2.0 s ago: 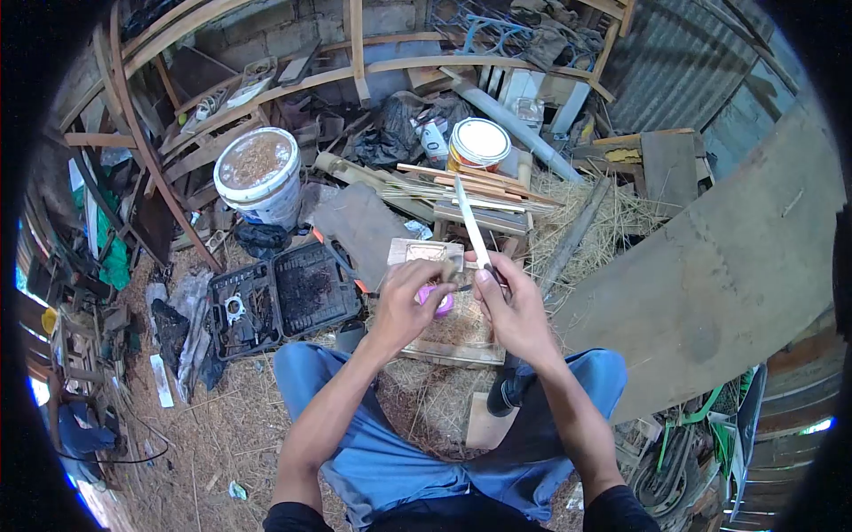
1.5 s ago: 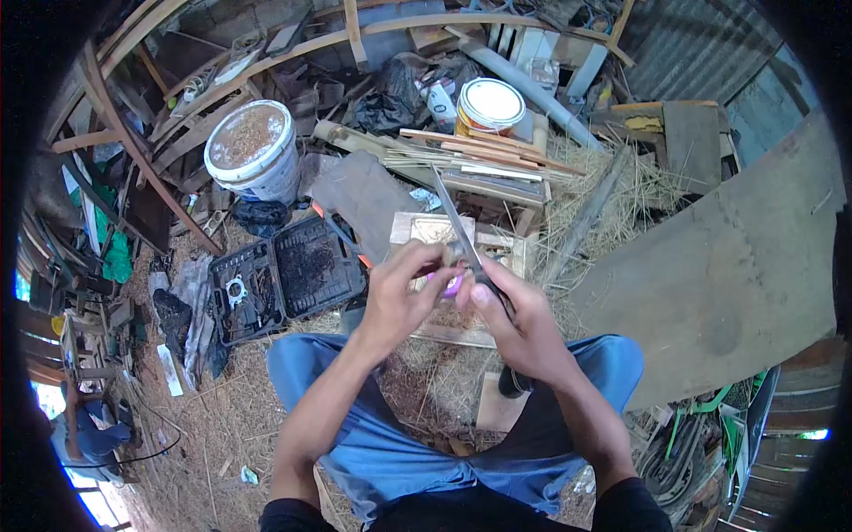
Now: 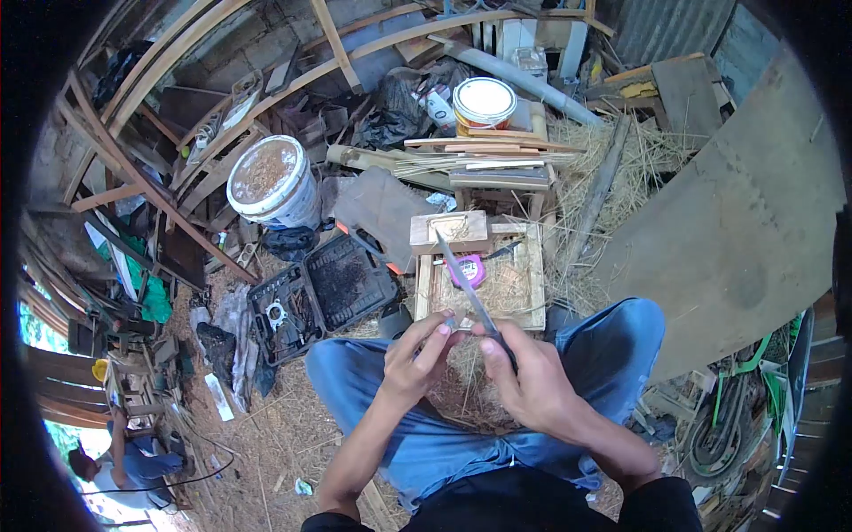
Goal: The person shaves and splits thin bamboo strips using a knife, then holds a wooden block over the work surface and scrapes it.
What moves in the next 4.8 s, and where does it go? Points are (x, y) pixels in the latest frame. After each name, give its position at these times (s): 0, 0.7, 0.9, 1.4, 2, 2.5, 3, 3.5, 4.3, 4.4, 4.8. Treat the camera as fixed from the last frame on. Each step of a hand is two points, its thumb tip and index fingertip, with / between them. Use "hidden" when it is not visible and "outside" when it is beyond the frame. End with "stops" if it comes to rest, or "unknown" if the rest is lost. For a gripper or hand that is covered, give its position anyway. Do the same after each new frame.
long-bladed knife with dark handle: (470, 295) (436, 335) (437, 339) (441, 342) (437, 335) (433, 324) (444, 330) (440, 303) (440, 283) (440, 280) (440, 270)
thin bamboo strip: (462, 322) (457, 335) (460, 335) (465, 332) (461, 323) (457, 320) (464, 328) (460, 319) (454, 305) (453, 304) (436, 287)
left hand: (454, 330)/(448, 323) (448, 344)/(452, 342) (453, 350)/(456, 349) (461, 352)/(460, 350) (462, 341)/(456, 337) (450, 331)/(449, 323) (463, 341)/(461, 333) (408, 263)/(411, 212) (549, 141)/(506, 20) (515, 195)/(493, 138) (464, 159)/(452, 112)
right hand: (484, 349)/(483, 324) (477, 373)/(490, 362) (485, 377)/(493, 369) (495, 381)/(500, 376) (490, 374)/(496, 365) (486, 365)/(493, 353) (497, 377)/(504, 373) (470, 345)/(489, 340) (473, 295)/(481, 287) (470, 297)/(475, 288) (451, 293)/(464, 295)

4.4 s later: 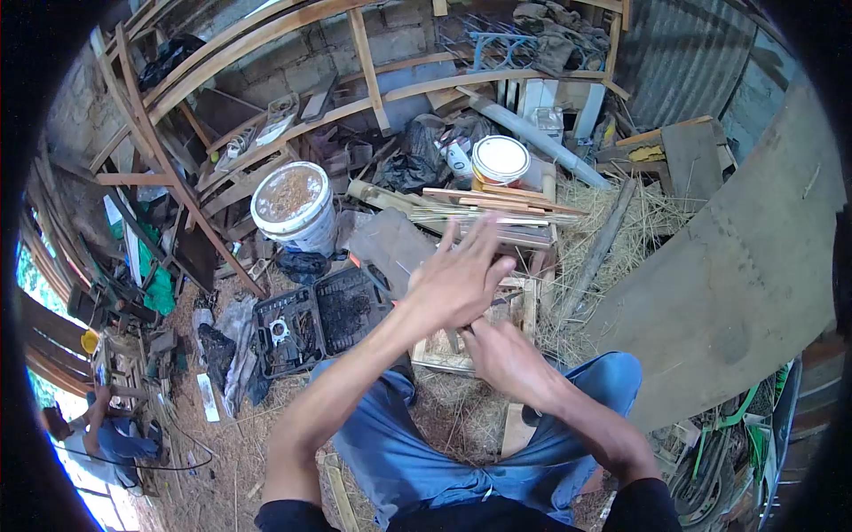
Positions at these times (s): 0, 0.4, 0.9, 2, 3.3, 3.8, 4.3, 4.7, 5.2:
long-bladed knife with dark handle: (444, 318) (446, 310) (407, 265) (423, 289) (450, 283) (425, 291) (423, 290) (432, 302) (438, 303)
thin bamboo strip: (453, 339) (440, 324) (418, 298) (426, 332) (449, 326) (439, 328) (430, 330) (444, 331) (448, 332)
recessed wooden block: (461, 278) (461, 278) (461, 278) (524, 221) (483, 210) (474, 256) (513, 246) (499, 260) (506, 243)
left hand: (513, 255)/(502, 206) (476, 222)/(471, 180) (408, 294)/(400, 293) (399, 307)/(386, 310) (439, 291)/(418, 291) (427, 300)/(404, 298) (401, 300)/(387, 297) (427, 308)/(410, 309) (431, 312)/(415, 310)
right hand: (467, 335)/(472, 328) (452, 330)/(463, 333) (404, 352)/(400, 328) (523, 224)/(537, 201) (505, 279)/(505, 198) (495, 296)/(488, 236) (540, 237)/(521, 238) (499, 291)/(514, 229) (512, 275)/(530, 215)

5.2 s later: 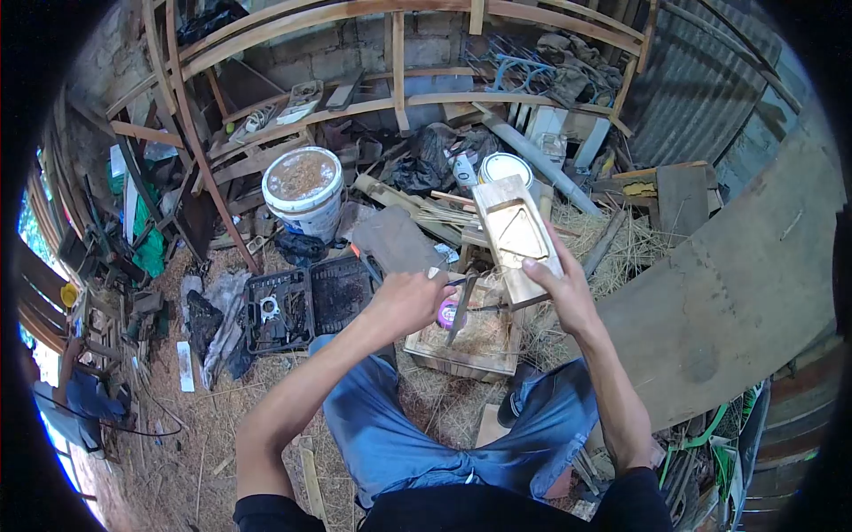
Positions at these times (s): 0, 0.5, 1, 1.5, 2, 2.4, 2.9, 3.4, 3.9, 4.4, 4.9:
long-bladed knife with dark handle: (455, 282) (455, 286) (456, 285) (464, 288) (455, 286) (459, 294) (453, 294) (445, 292) (439, 292) (447, 296) (452, 289)
recessed wooden block: (516, 241) (526, 235) (509, 242) (524, 234) (547, 224) (511, 248) (512, 249) (494, 263) (488, 266) (521, 272) (511, 262)
left hand: (450, 288)/(433, 287) (448, 293)/(432, 291) (455, 291)/(436, 289) (460, 295)/(444, 292) (448, 293)/(432, 292) (454, 297)/(438, 295) (444, 302)/(429, 299) (440, 299)/(425, 298) (437, 299)/(420, 297) (438, 306)/(423, 302) (450, 295)/(436, 289)
right hand: (527, 260)/(543, 218) (541, 248)/(552, 217) (522, 257)/(532, 225) (545, 248)/(553, 220) (570, 239)/(566, 223) (528, 263)/(535, 234) (533, 262)/(540, 236) (507, 291)/(515, 265) (493, 306)/(529, 259) (552, 275)/(529, 272) (537, 277)/(531, 255)

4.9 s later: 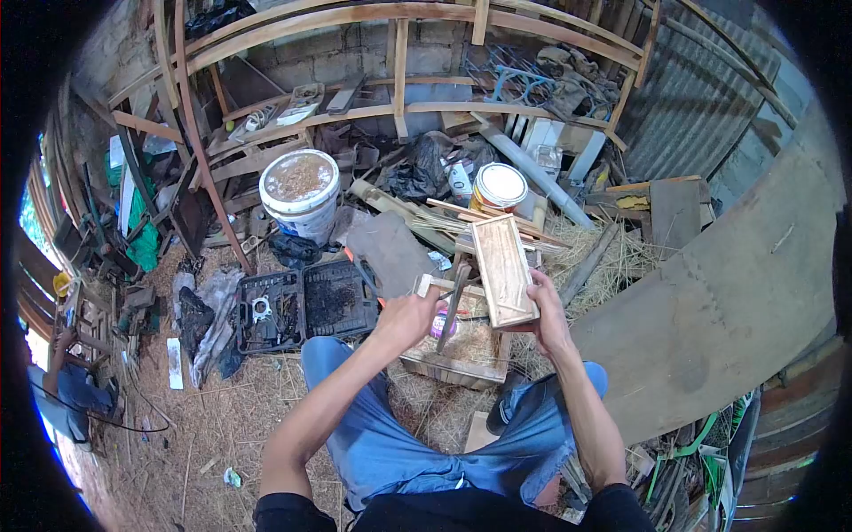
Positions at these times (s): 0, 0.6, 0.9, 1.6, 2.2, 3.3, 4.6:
long-bladed knife with dark handle: (446, 294) (433, 291) (448, 296) (454, 306) (445, 313) (450, 324) (427, 332)
recessed wooden block: (505, 270) (586, 198) (506, 269) (514, 263) (510, 260) (536, 236) (474, 305)
left hand: (444, 300)/(430, 294) (430, 296)/(412, 296) (446, 303)/(429, 300) (451, 310)/(435, 308) (439, 318)/(426, 313) (446, 327)/(434, 324) (430, 333)/(422, 326)
right hand: (530, 285)/(524, 263) (551, 256)/(606, 206) (509, 307)/(523, 257) (519, 297)/(538, 245) (513, 297)/(537, 243) (530, 281)/(565, 226) (473, 339)/(488, 294)

